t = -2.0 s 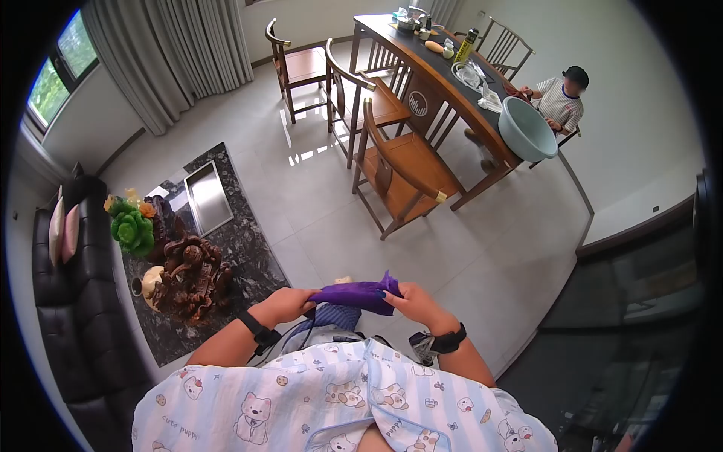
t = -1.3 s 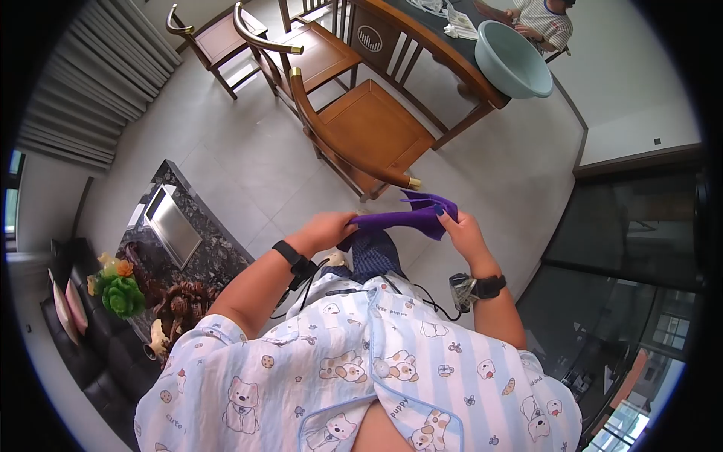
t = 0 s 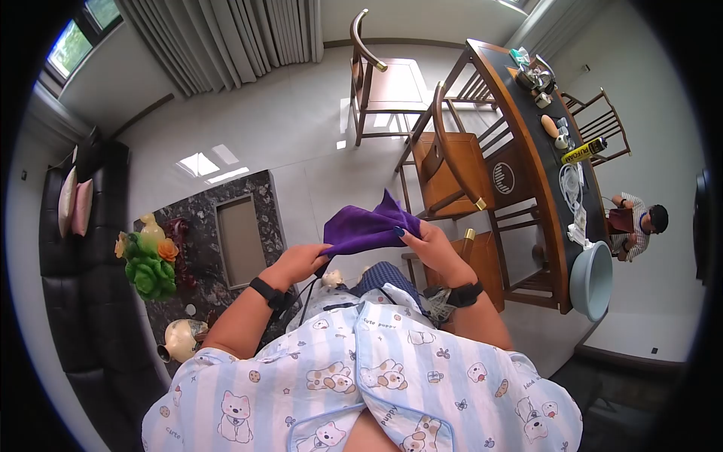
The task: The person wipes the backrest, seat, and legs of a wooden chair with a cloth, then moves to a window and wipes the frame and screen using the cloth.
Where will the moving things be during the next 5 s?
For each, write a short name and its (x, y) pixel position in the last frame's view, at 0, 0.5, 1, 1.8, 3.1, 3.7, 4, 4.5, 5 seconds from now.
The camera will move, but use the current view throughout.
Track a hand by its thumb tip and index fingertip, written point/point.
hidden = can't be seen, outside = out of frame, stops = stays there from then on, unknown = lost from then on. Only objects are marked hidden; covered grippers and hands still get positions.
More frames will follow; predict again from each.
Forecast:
purple cloth: (368, 228) (358, 141) (379, 65) (367, 53) (358, 29) (356, 25) (342, 28) (306, 45) (289, 33)
wooden chair with curved backrest: (391, 86) (391, 86) (391, 86) (390, 81) (392, 86) (390, 87) (379, 87) (348, 93) (339, 96)
left hand: (327, 258)/(333, 251) (318, 145)/(320, 146) (341, 66)/(344, 67) (364, 57)/(373, 56) (359, 19)/(365, 22) (357, 14)/(361, 17) (339, 17)/(343, 19) (287, 33)/(295, 39) (285, 25)/(288, 30)
right hand: (400, 232)/(400, 231) (389, 121)/(394, 132) (398, 64)/(397, 68) (367, 65)/(376, 62) (352, 31)/(359, 31) (358, 23)/(361, 25) (342, 26)/(344, 27) (299, 43)/(302, 44) (280, 32)/(285, 30)

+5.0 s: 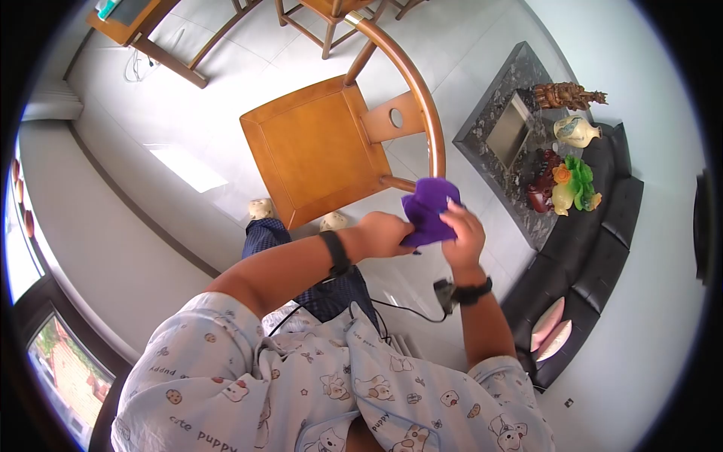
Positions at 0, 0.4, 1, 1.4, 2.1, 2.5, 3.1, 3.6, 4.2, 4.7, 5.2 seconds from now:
purple cloth: (430, 211) (327, 217) (319, 196) (333, 189) (308, 193) (283, 142) (300, 206) (262, 135) (266, 182) (267, 176) (260, 162)
left hand: (408, 253)/(402, 239) (305, 195)/(315, 183) (223, 157)/(231, 148) (263, 129)/(273, 108) (252, 147)/(270, 119) (243, 164)/(265, 135) (274, 235)/(291, 224) (240, 146)/(252, 132) (249, 183)/(259, 179) (261, 166)/(266, 166) (264, 156)/(269, 158)
right hand: (449, 224)/(444, 215) (354, 227)/(352, 217) (323, 208)/(327, 207) (320, 187)/(340, 202) (292, 198)/(310, 203) (258, 148)/(272, 146) (279, 217)/(291, 214) (238, 138)/(242, 134) (269, 185)/(275, 179) (271, 172)/(277, 169) (266, 159)/(268, 156)

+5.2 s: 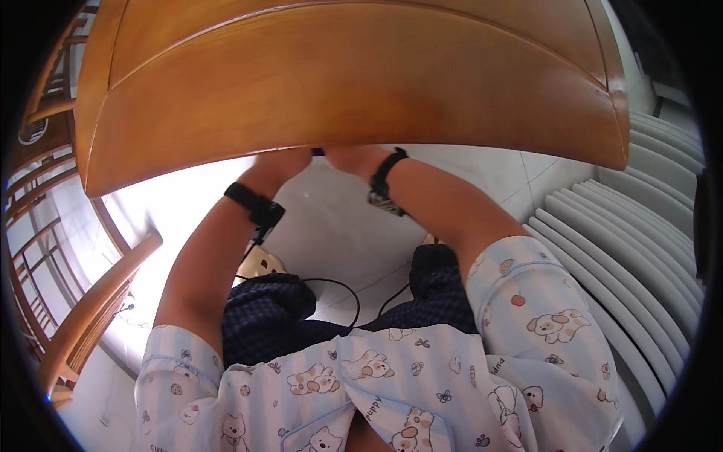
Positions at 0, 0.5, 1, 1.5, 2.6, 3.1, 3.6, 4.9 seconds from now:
purple cloth: (319, 151) (417, 146) (274, 139) (366, 125) (171, 150) (218, 133) (264, 129) (235, 169)
left hand: (307, 136)/(316, 125) (407, 150)/(411, 138) (293, 206)/(299, 197) (320, 206)/(324, 193) (205, 194)/(148, 114) (244, 171)/(201, 100) (287, 148)/(255, 112) (228, 162)/(213, 110)
right hand: (315, 133)/(310, 128) (425, 144)/(416, 128) (281, 156)/(262, 125) (371, 127)/(376, 107) (256, 197)/(224, 168) (277, 145)/(250, 121) (262, 157)/(251, 133) (241, 192)/(219, 171)

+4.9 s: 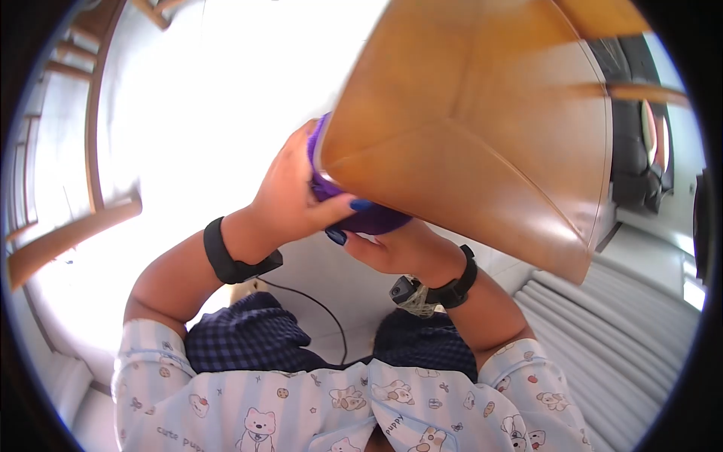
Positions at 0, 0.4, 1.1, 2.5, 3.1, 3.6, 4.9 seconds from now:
purple cloth: (356, 209) (356, 226) (575, 267) (499, 223) (468, 216) (495, 242) (527, 276)
left hand: (357, 200)/(350, 136) (313, 228)/(305, 229) (537, 305)/(561, 275) (455, 244)/(465, 225) (451, 232)/(458, 212) (454, 256)/(459, 231) (532, 279)/(511, 279)
right hand: (347, 231)/(333, 201) (382, 251)/(367, 229) (578, 305)/(580, 280) (496, 263)/(538, 223) (452, 232)/(470, 212) (489, 257)/(479, 254) (532, 286)/(512, 292)

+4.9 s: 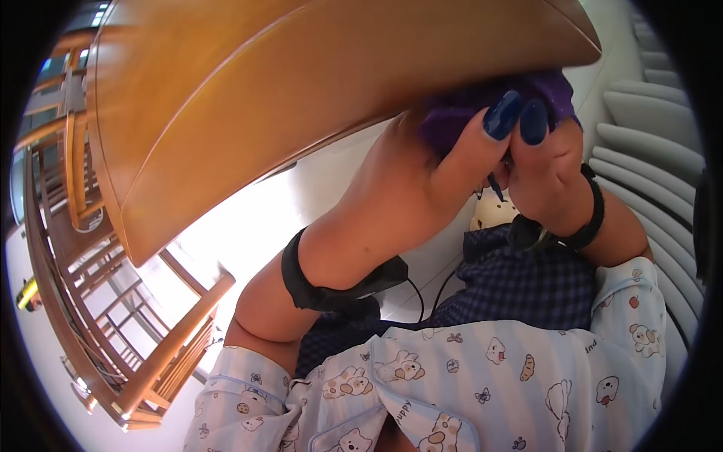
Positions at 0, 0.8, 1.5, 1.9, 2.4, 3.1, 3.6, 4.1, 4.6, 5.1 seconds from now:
purple cloth: (491, 111) (202, 219) (183, 235) (154, 257) (296, 194) (516, 85) (461, 87) (467, 100) (487, 101) (354, 164)
left hand: (488, 111)/(489, 132) (190, 234)/(214, 208) (207, 261)/(197, 246) (168, 289)/(166, 256) (297, 257)/(290, 223) (464, 120)/(458, 82) (430, 121)/(423, 106) (470, 105)/(463, 57) (454, 149)/(441, 120) (331, 286)/(303, 258)
right hand: (502, 124)/(484, 160) (185, 253)/(186, 240) (155, 256)/(167, 242) (154, 276)/(158, 269) (297, 210)/(294, 150) (503, 135)/(518, 58) (455, 118)/(460, 89) (465, 115)/(465, 94) (475, 113)/(474, 84) (373, 216)/(361, 194)

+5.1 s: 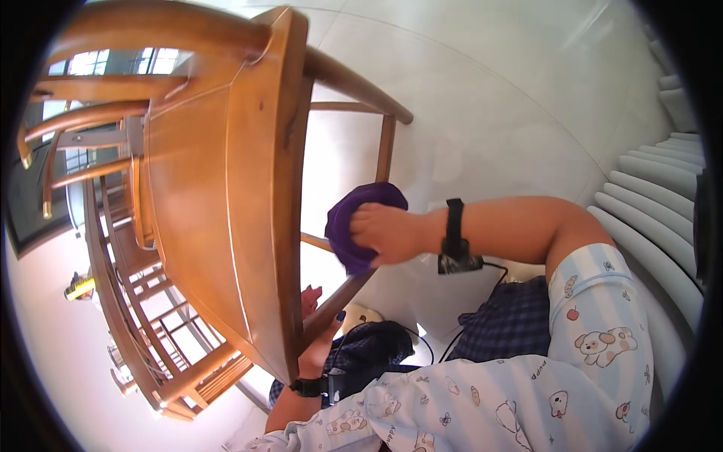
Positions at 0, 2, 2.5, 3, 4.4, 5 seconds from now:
purple cloth: (359, 224) (319, 272) (311, 282) (287, 225) (340, 201) (337, 202)
left hand: (341, 315)/(320, 293) (347, 298)/(351, 281) (315, 277)/(306, 255) (303, 258)/(276, 236) (332, 206)/(307, 202) (336, 205)/(303, 201)
right hand: (374, 264)/(365, 247) (330, 291)/(315, 273) (324, 318)/(311, 300) (295, 209)/(283, 188) outside outside

